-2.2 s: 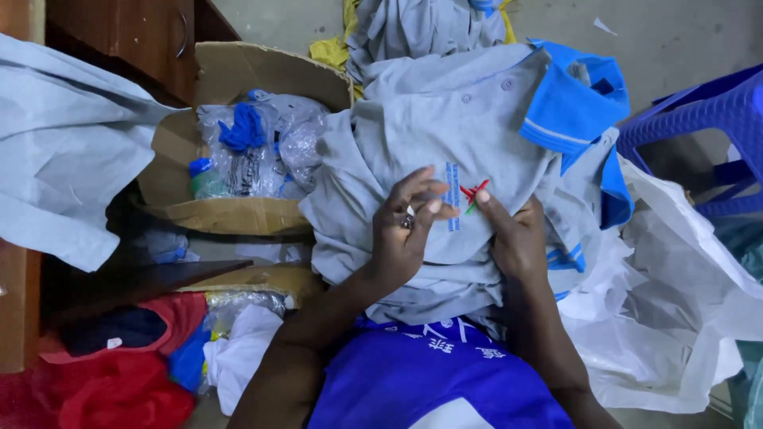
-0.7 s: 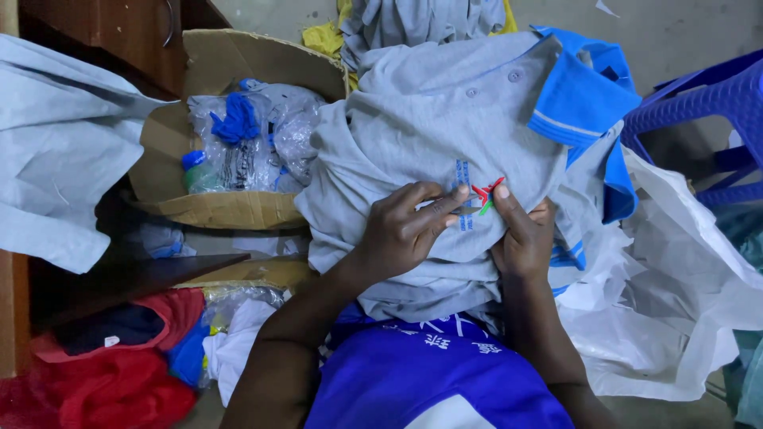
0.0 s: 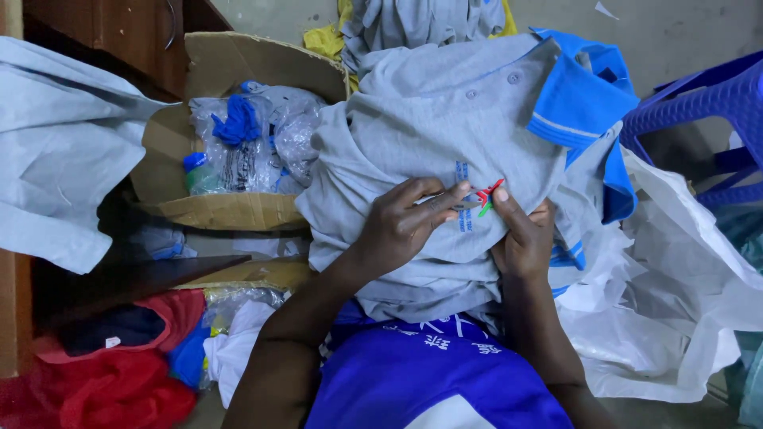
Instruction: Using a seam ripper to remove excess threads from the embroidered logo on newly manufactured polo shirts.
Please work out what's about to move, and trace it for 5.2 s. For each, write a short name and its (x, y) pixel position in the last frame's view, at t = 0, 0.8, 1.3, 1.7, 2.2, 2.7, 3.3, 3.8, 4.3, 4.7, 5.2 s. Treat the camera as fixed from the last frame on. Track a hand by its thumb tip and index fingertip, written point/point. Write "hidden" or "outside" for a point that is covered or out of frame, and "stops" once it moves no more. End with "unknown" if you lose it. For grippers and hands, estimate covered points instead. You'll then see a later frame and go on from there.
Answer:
small metal thread snips: (463, 204) (440, 204) (440, 206) (438, 198) (447, 181) (416, 211) (451, 219) (439, 215) (435, 231) (432, 219) (436, 216)
left hand: (453, 211)/(467, 183) (436, 213)/(442, 183) (433, 213)/(441, 184) (432, 204)/(442, 178) (436, 190)/(448, 167) (444, 220)/(433, 180) (449, 227)/(455, 198) (438, 219)/(441, 191) (445, 244)/(453, 228) (440, 238)/(457, 222) (436, 226)/(452, 225)
right hand: (493, 187)/(497, 176) (520, 195)/(490, 175) (520, 194)/(490, 173) (520, 197)/(489, 176) (517, 203)/(489, 179) (479, 205)/(487, 187) (512, 186)/(512, 174) (518, 179)/(511, 162) (473, 198)/(485, 182) stops

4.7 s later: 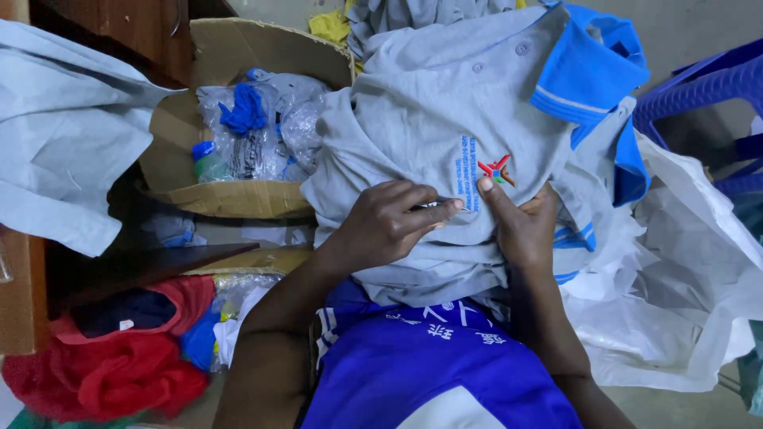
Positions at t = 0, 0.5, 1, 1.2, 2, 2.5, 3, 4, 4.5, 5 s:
small metal thread snips: (434, 203) (438, 199) (436, 206) (452, 216) (396, 114) (394, 193) (419, 184) hidden hidden hidden
grey polo shirt with blue collar: (465, 133) (467, 134) (468, 134) (466, 134) (465, 134) (578, 107) (507, 108) stops
clear plastic bag with blue cloth scrap: (250, 129) (250, 129) (250, 129) (250, 129) (250, 129) (250, 129) (250, 129) (215, 128) stops
left hand: (442, 222)/(459, 205) (438, 209)/(454, 208) (448, 217)/(460, 211) (448, 220)/(463, 211) (407, 125)/(405, 100) (408, 186)/(426, 155) (412, 170)/(418, 168) (221, 116)/(211, 117) (308, 135)/(310, 139) (313, 147)/(315, 151)
right hand: (478, 178)/(492, 162) (479, 176)/(491, 161) (481, 176)/(495, 162) (484, 177)/(496, 163) (501, 171)/(493, 165) (733, 189)/outside (529, 134)/(547, 106) (466, 155)/(472, 106) (438, 147)/(441, 102) (439, 141)/(434, 109)

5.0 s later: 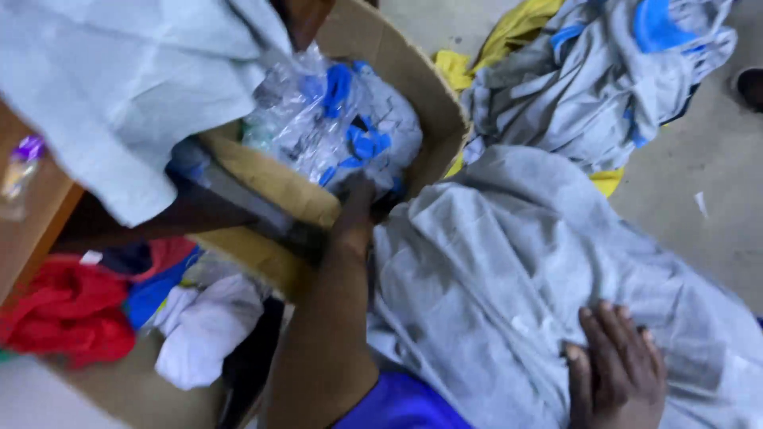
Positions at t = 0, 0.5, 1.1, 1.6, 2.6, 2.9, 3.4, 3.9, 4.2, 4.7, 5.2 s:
small metal thread snips: hidden (353, 96) outside outside outside (630, 387) (619, 419) outside outside outside outside
grey polo shirt with blue collar: (376, 143) (389, 138) outside outside outside outside outside outside outside outside outside
left hand: (380, 177)/(378, 180) (371, 101)/(377, 97) outside outside (644, 362)/(711, 346) (614, 389)/(646, 390) outside outside outside outside outside
right hand: (571, 349)/(586, 316) (564, 344)/(571, 311) (614, 318)/(655, 270) (610, 216)/(595, 193) outside outside outside outside outside outside outside

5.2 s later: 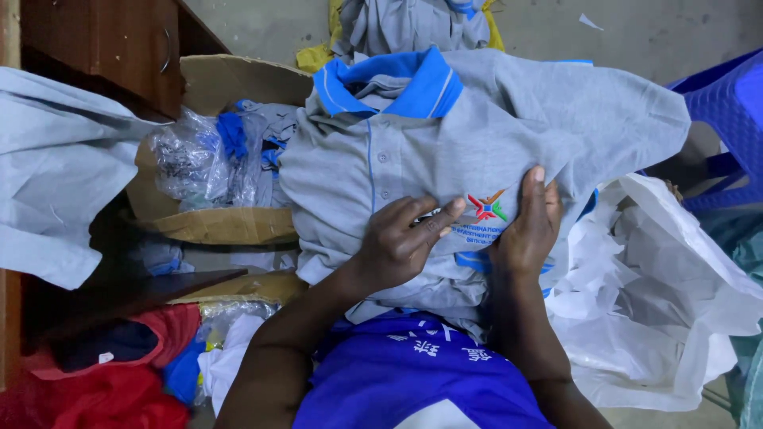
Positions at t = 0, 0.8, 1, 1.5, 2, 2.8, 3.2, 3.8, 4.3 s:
small metal thread snips: (429, 216) (433, 214) (429, 215) (454, 217) (451, 217) (450, 218) (454, 220) (444, 208) (458, 211)
right hand: (544, 165)/(521, 167) (543, 165)/(521, 166) (544, 163)/(520, 164) (545, 167)/(521, 167) (548, 171)/(524, 168) (552, 176)/(526, 171) (546, 177)/(521, 172) (552, 180)/(526, 173) (513, 188)/(518, 178)

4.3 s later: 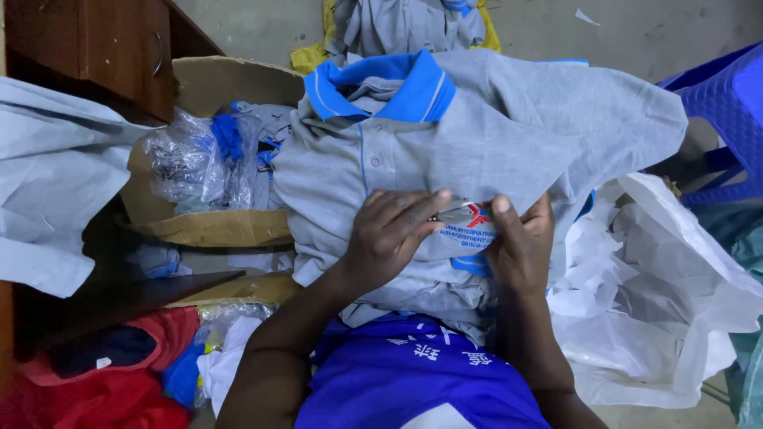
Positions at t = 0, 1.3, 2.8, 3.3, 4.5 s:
small metal thread snips: (453, 214) (449, 196) (446, 204) (451, 193) (458, 221)
left hand: (440, 221)/(451, 196) (456, 214)/(465, 195) (455, 225)/(466, 208) (452, 222)/(468, 213) (464, 235)/(467, 210)
right hand: (509, 190)/(514, 180) (506, 196)/(514, 202) (519, 191)/(522, 198) (517, 189)/(517, 194) (546, 196)/(525, 202)

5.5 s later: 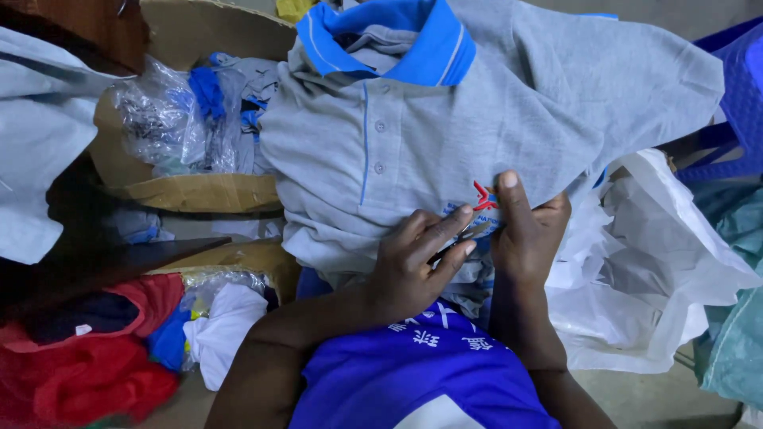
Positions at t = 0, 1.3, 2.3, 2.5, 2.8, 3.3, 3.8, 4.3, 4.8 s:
small metal thread snips: (463, 236) (467, 229) (467, 234) (468, 231) (477, 234) (462, 229) (466, 227) (464, 218) (454, 229)
left hand: (470, 244)/(473, 209) (470, 246)/(478, 211) (470, 246)/(476, 211) (471, 245)/(476, 211) (478, 247)/(486, 213) (461, 240)/(469, 208) (461, 237)/(470, 207) (460, 233)/(468, 206) (456, 228)/(468, 205)

